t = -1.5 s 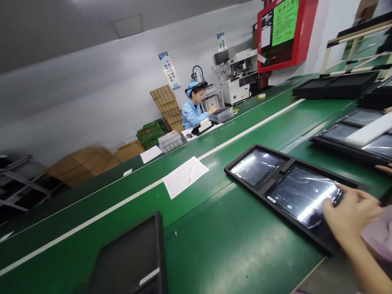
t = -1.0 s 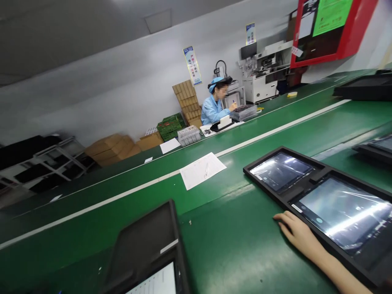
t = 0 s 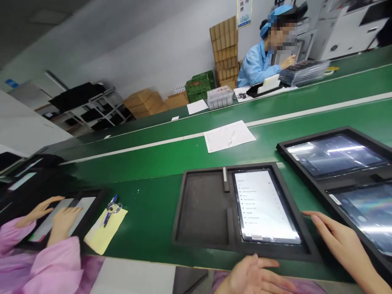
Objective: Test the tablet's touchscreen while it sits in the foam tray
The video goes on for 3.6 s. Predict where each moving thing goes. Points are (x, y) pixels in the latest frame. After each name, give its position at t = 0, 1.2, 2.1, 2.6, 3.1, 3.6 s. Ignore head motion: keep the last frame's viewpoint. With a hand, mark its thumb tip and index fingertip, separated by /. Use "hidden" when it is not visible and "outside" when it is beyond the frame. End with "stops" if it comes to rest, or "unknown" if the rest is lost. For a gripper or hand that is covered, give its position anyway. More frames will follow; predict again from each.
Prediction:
left hand: (258, 256)/(284, 277) (231, 244)/(230, 212) (236, 197)/(229, 185) (230, 195)/(224, 177) (247, 211)/(225, 175) (243, 213)/(224, 177)
right hand: (307, 218)/(299, 213) (272, 204)/(264, 210) (234, 194)/(230, 180) (257, 180)/(256, 169) (262, 177)/(263, 167) (267, 179)/(261, 165)

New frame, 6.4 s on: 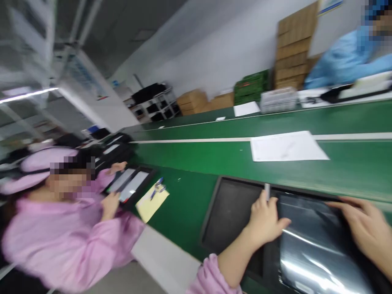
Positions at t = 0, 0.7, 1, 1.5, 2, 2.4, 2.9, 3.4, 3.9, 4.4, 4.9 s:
left hand: (294, 225)/(278, 200) (278, 209)/(269, 191) (277, 203)/(269, 184) (270, 188)/(262, 177) (273, 189)/(264, 178) (273, 193)/(265, 181) (280, 204)/(271, 195) (278, 204)/(272, 197) (271, 212)/(273, 196) (282, 219)/(273, 196) (285, 210)/(274, 197)
right hand: (342, 210)/(324, 209) (336, 197)/(324, 198) (317, 188)/(320, 192) (307, 185)/(320, 188) (299, 192)/(320, 186) (322, 203)/(320, 194) (351, 230)/(335, 220) (357, 228)/(335, 217) (341, 242)/(321, 243) (356, 236)/(344, 225) (361, 243)/(342, 229)

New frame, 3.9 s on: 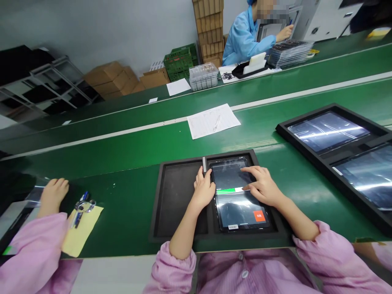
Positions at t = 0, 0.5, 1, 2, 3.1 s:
black foam tray holding one tablet: (216, 199) (216, 199) (216, 199) (216, 199) (212, 175)
left hand: (211, 184)/(211, 170) (219, 186)/(211, 170) (219, 178)/(211, 170) (216, 176)/(209, 169) (209, 153)/(205, 147)
right hand: (250, 185)/(242, 191) (257, 176)/(251, 172) (259, 179)/(251, 175) (258, 181)/(248, 170) (246, 152)/(239, 147)

